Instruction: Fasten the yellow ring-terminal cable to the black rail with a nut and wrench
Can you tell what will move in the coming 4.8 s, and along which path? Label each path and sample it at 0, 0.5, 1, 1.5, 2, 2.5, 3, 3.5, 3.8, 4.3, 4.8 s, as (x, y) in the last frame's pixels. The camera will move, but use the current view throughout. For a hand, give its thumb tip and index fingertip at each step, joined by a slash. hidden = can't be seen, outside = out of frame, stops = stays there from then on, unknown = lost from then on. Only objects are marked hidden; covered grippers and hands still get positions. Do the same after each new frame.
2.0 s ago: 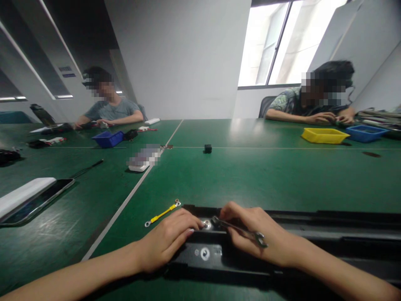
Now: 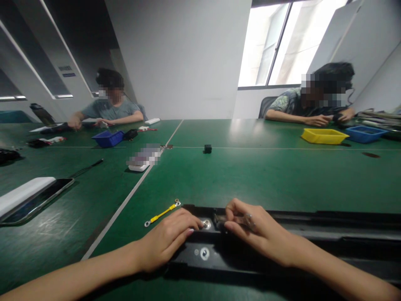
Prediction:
silver open-end wrench: (235, 220) (232, 216) (232, 217) (229, 219) (230, 217) (229, 217) (229, 217) (230, 222) stops
right hand: (228, 224)/(232, 225) (228, 215)/(224, 222) (228, 214)/(226, 223) (225, 220)/(220, 223) (225, 219)/(220, 222) (226, 223)/(220, 223) (226, 220)/(218, 221) (225, 227)/(214, 224) (224, 229)/(213, 224) (222, 235)/(214, 229) (223, 230)/(216, 228)

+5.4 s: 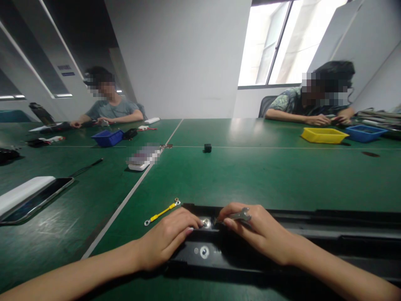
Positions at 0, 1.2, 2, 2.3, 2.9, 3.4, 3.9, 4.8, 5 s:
silver open-end wrench: (232, 217) (230, 217) (230, 218) (230, 217) (229, 226) (230, 232) (230, 223) stops
right hand: (227, 220)/(221, 224) (225, 222)/(217, 221) (224, 222)/(215, 223) (224, 221)/(216, 222) (223, 232)/(213, 226) (221, 239)/(213, 232) (224, 229)/(215, 227) stops

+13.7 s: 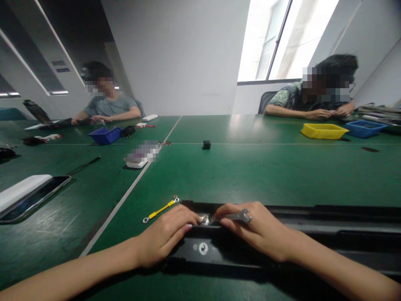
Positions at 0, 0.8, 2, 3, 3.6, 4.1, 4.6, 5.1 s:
silver open-end wrench: (232, 217) (230, 217) (229, 217) (230, 216) (229, 217) (229, 223) (230, 230) (236, 222)
right hand: (224, 220)/(218, 222) (224, 221)/(214, 219) (223, 221)/(212, 219) (223, 220)/(211, 217) (223, 220)/(212, 219) (221, 229)/(210, 220) (220, 235)/(212, 226) (225, 229)/(215, 224)

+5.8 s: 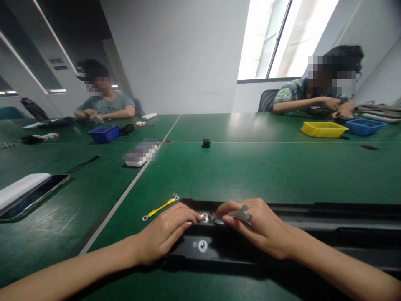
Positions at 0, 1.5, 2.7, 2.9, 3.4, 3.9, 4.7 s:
right hand: (227, 218)/(219, 220) (221, 217)/(213, 217) (222, 222)/(214, 219) (222, 222)/(214, 219) (225, 225)/(216, 221) stops

